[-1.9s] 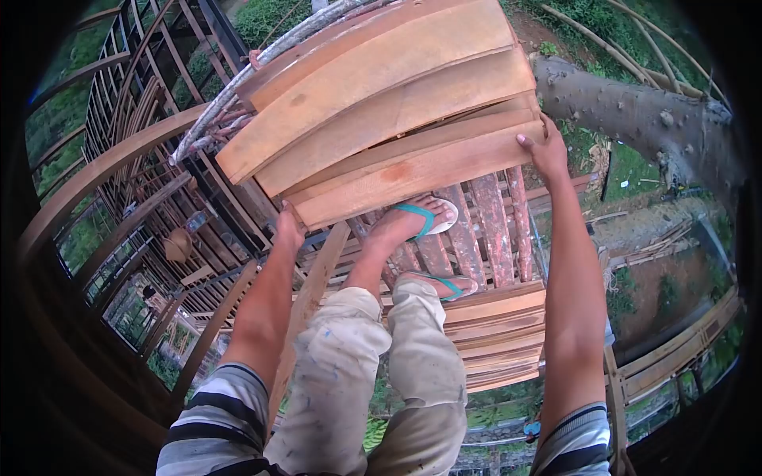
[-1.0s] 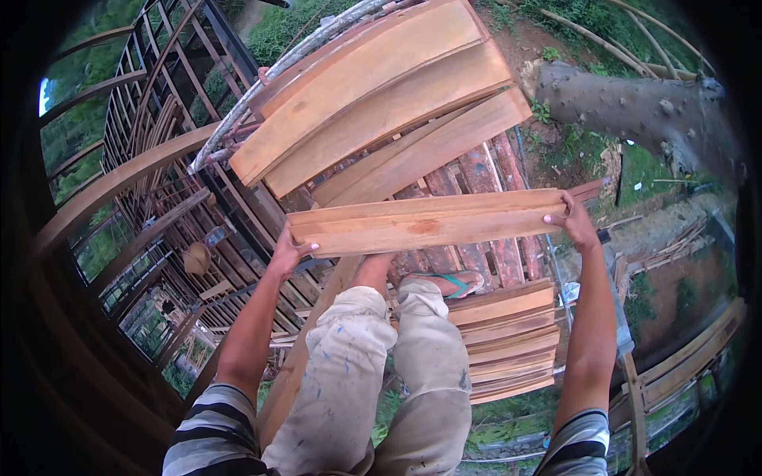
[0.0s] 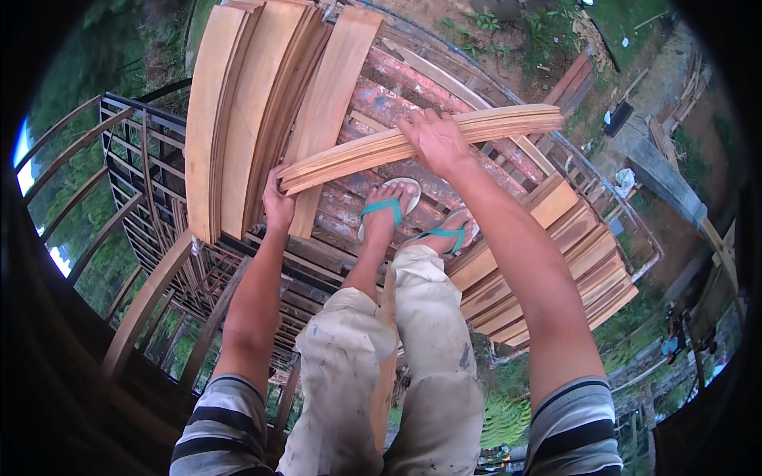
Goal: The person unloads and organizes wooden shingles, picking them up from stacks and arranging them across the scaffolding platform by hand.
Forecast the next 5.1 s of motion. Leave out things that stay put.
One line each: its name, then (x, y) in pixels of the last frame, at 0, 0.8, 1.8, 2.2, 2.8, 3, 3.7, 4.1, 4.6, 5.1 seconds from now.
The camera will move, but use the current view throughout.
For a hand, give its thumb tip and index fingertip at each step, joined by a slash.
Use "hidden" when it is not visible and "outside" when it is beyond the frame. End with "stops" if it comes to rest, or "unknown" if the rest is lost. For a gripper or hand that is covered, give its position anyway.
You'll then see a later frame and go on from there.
bundle of wooden shingles with a reddish spot: (417, 140) (510, 215) (473, 199) (473, 199) (492, 187) (489, 199) (489, 204) (490, 200) (489, 199) (495, 203)
thin bundle of pale wooden shingles: (330, 113) (330, 113) (330, 113) (330, 113) (330, 113) (330, 113) (330, 113) (323, 115) (317, 114) (337, 139)
left hand: (299, 186)/(289, 164) (321, 203)/(314, 180) (365, 232)/(370, 213) (362, 245)/(365, 225) (352, 244)/(355, 224) (351, 247)/(354, 227) (347, 239)/(347, 218) (332, 153)/(293, 124) (324, 148)/(293, 117) (336, 178)/(330, 135)
right hand: (426, 143)/(411, 121) (477, 258)/(500, 259) (497, 245)/(527, 260) (504, 238)/(535, 253) (464, 181)/(523, 189) (468, 189)/(526, 195) (462, 206)/(519, 212) (460, 209)/(512, 211) (456, 206)/(508, 213) (361, 177)/(385, 153)

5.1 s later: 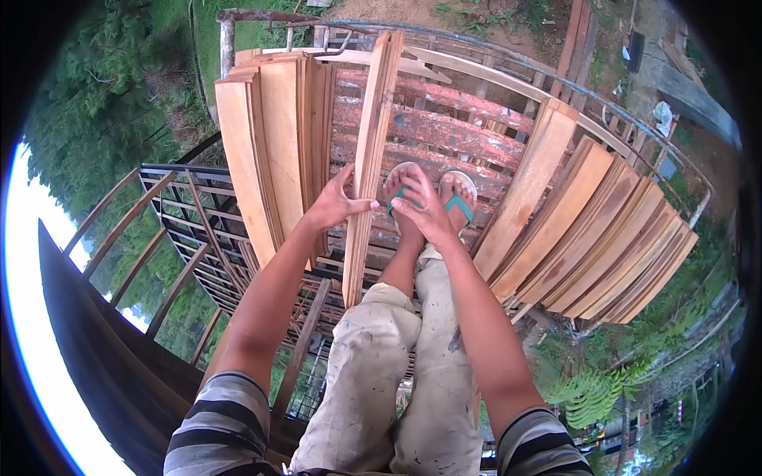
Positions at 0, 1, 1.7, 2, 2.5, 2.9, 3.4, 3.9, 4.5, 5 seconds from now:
thin bundle of pale wooden shingles: (370, 167) (364, 106) (367, 171) (386, 179) (449, 174) (559, 192) (606, 236) (567, 222) (566, 217) (568, 205)
few yellowish wooden shingles: hidden (494, 142) (535, 189) (534, 189) (528, 190) stops
small bundle of tan wooden shingles: (243, 178) (243, 178) (243, 178) (243, 178) (243, 178) (243, 178) (243, 178) (243, 178) (243, 178) (233, 199)
left hand: (377, 204)/(362, 165) (379, 146)/(362, 88) (373, 220)/(357, 172) (385, 233)/(365, 183) (443, 236)/(424, 173) (570, 205)/(565, 142) (601, 268)/(598, 212) (416, 253)/(404, 229) (344, 256)/(333, 245) (272, 239)/(236, 234)
right hand: (398, 198)/(417, 168) (476, 133)/(486, 127) (510, 207)/(550, 207) (509, 208)/(547, 209) (501, 221)/(532, 207) (538, 213)/(537, 176) (570, 261)/(595, 238) (530, 257)/(563, 256) (546, 218)/(586, 211) (448, 254)/(462, 212)

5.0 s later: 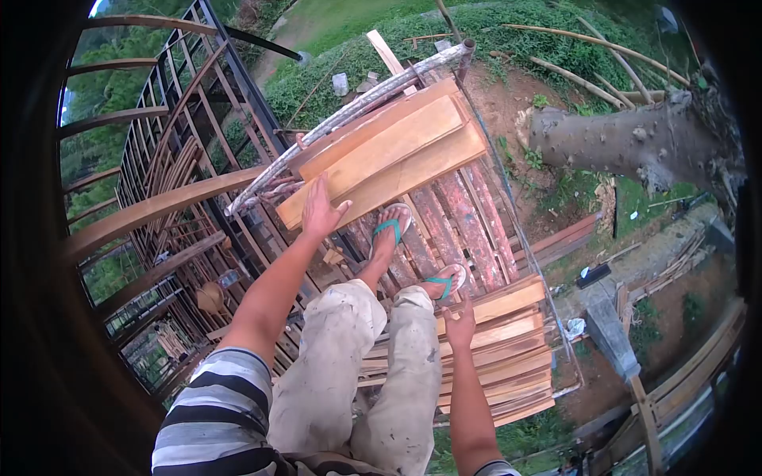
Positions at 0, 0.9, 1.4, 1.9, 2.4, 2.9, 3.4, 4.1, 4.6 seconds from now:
small bundle of tan wooden shingles: (371, 158) (362, 154) (366, 146) (364, 139) (366, 135) (423, 154) (523, 254) (470, 280) (479, 278)
left hand: (348, 205)/(324, 171) (360, 174)/(357, 130) (358, 177)/(359, 130) (354, 172)/(357, 126) (356, 169)/(356, 123) (395, 167)/(391, 156) (480, 242)/(472, 228) (372, 260)/(370, 251) (373, 184)/(371, 173)
right hand: (444, 310)/(468, 294) (386, 150)/(397, 158) (371, 139)/(388, 153) (366, 138)/(389, 154) (360, 135)/(386, 152) (421, 153)/(440, 153) (545, 245)/(543, 247) (471, 280)/(476, 284) (440, 224)/(452, 227)

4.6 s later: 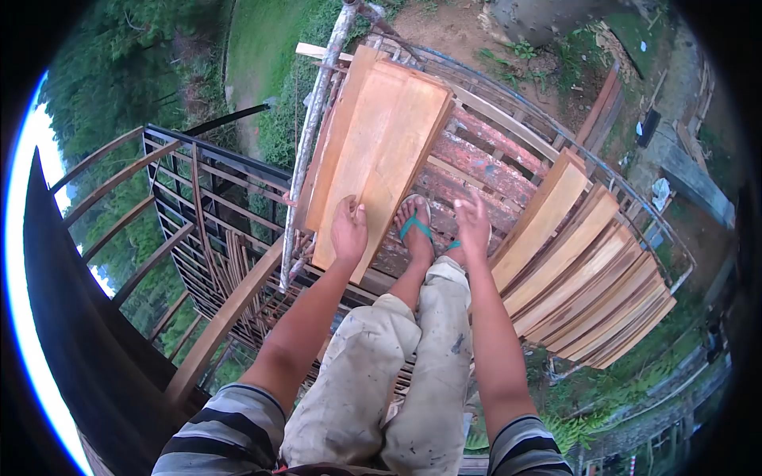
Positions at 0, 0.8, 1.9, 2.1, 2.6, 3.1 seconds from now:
thick bundle of tan wooden shingles: (396, 176) (397, 179) (455, 151) (507, 133) (529, 199) (491, 211)
left hand: (364, 209)/(356, 200) (387, 206)/(366, 190) (440, 196)/(421, 167) (508, 162)/(486, 119) (420, 329)/(418, 293) (374, 372)/(378, 356)
right hand: (458, 205)/(476, 196) (403, 191)/(405, 185) (454, 181)/(444, 168) (530, 146)/(514, 132) (540, 205)/(542, 207) (495, 225)/(502, 225)

